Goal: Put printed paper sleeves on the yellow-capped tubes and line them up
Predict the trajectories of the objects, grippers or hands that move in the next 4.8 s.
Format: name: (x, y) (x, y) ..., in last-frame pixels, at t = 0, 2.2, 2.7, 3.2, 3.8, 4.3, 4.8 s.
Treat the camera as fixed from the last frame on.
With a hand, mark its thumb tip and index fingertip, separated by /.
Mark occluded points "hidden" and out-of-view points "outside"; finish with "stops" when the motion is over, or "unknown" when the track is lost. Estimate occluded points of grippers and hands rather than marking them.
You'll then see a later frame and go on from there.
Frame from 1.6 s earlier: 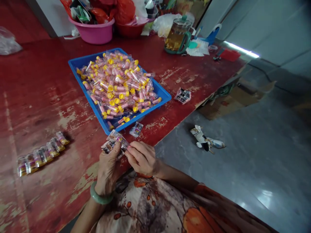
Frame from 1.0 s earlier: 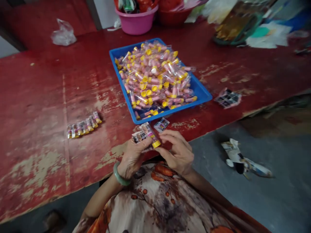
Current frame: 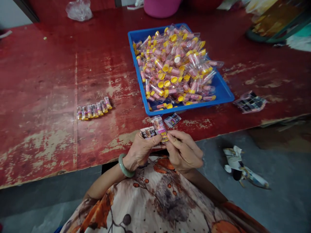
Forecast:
stack of printed sleeves: (148, 133) (88, 150) (95, 137) (95, 128) (93, 127) (94, 125) (110, 130)
yellow-capped pink tube: (161, 131) (106, 111) (117, 103) (111, 106) (113, 109) (109, 108) (112, 109)
left hand: (163, 136)/(162, 132) (90, 144)/(98, 144) (100, 129)/(101, 131) (100, 121)/(98, 122) (97, 120)/(96, 120) (98, 120)/(97, 119) (115, 129)/(115, 123)
right hand: (168, 139)/(167, 136) (79, 118)/(88, 118) (110, 99)/(114, 100) (106, 101)/(106, 98) (106, 102)/(106, 101) (105, 105)/(105, 103) (166, 94)/(160, 92)

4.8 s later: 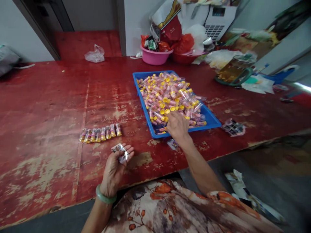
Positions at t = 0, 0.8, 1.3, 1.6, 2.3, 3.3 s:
stack of printed sleeves: (120, 152) (133, 145) (131, 147) (129, 147) (121, 151) (119, 153)
yellow-capped pink tube: hidden (153, 156) (155, 156) (154, 157) (147, 156) (141, 160)
left hand: (125, 152)/(124, 145) (144, 145)/(138, 144) (139, 145)/(135, 144) (135, 145)/(133, 144) (129, 148)/(126, 148) (127, 148)/(126, 149)
right hand: (169, 120)/(164, 118) (145, 150)/(147, 152) (147, 146)/(148, 149) (155, 154)/(153, 152) (149, 159)/(149, 152) (141, 164)/(141, 158)

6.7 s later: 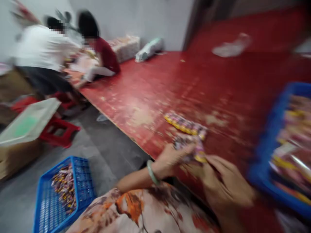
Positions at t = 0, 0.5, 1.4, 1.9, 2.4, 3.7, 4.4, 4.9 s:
stack of printed sleeves: (184, 142) (193, 142) (197, 147) (195, 150) (192, 149) (193, 141) (192, 142) (189, 141)
yellow-capped pink tube: (199, 151) (206, 153) (209, 157) (212, 158) (205, 155) (215, 133) stops
left hand: (200, 150)/(198, 149) (211, 151)/(207, 148) (215, 159)/(209, 154) (213, 160)/(207, 155) (212, 161)/(206, 156) (205, 146)/(203, 147) (209, 150)/(201, 144) unknown
right hand: (209, 162)/(207, 161) (222, 165)/(218, 160) (220, 171)/(219, 165) unknown

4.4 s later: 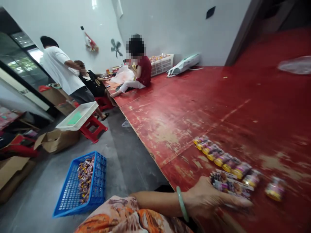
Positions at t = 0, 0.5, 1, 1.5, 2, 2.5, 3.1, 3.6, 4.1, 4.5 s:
stack of printed sleeves: (231, 185) (226, 183) (220, 180) (232, 186) (229, 187) (232, 187) (249, 208) (251, 209) (249, 206) (252, 206)
yellow-capped pink tube: hidden hidden outside outside outside (276, 232) outside outside outside (299, 228)

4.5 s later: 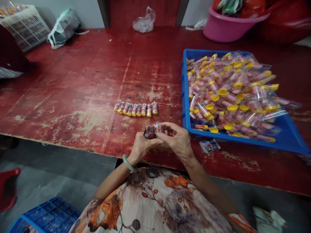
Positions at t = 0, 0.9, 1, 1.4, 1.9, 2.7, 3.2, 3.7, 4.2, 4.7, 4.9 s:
stack of printed sleeves: (150, 133) (134, 121) (135, 121) (142, 130) (149, 132) (159, 131) (155, 129) (152, 129) (153, 132) (153, 131) (148, 132)
yellow-capped pink tube: (160, 129) (155, 109) (156, 109) (147, 111) stops
yellow-capped pink tube: hidden hidden hidden hidden hidden (201, 131) (175, 134) (171, 145) (172, 145) (169, 144) (163, 140)
left hand: (164, 139)/(160, 136) (146, 119)/(143, 118) (146, 119)/(143, 118) (148, 128)/(148, 127) (156, 131)/(156, 132) (169, 135)/(163, 130) (162, 131)/(158, 126) (161, 129)/(156, 128) (163, 132)/(159, 131) (163, 134)/(160, 134) (162, 133)/(158, 131)
right hand: (158, 132)/(159, 126) (152, 106)/(155, 105) (151, 104)/(154, 105) (192, 104)/(188, 102) (203, 112)/(204, 103) (198, 137)/(196, 132) (169, 136)/(171, 133) (173, 148)/(170, 140) (171, 147)/(172, 140) (166, 145)/(168, 138) (169, 150)/(164, 143)

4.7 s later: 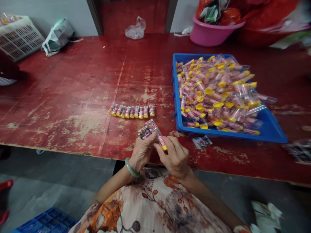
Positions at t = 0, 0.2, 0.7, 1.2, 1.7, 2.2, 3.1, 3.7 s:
stack of printed sleeves: (147, 131) (142, 132) (143, 131) (151, 137) (151, 139) (152, 139) (151, 139) (145, 136)
yellow-capped pink tube: (162, 142) (156, 138) (157, 138) (163, 133) (163, 135) (164, 135) (162, 133) (156, 131)
left hand: (156, 133)/(154, 133) (155, 132)/(152, 130) (155, 130)/(154, 128) (163, 138)/(161, 134) (164, 141)/(160, 137) (165, 141)/(161, 137) (164, 140)/(160, 138) (158, 138)/(157, 134)
right hand: (159, 143)/(160, 136) (162, 147)/(157, 141) (161, 150)/(158, 144) (168, 140)/(168, 140) (168, 142)/(168, 143) (168, 142)/(167, 145) (168, 141)/(167, 143) (160, 135)/(162, 129)

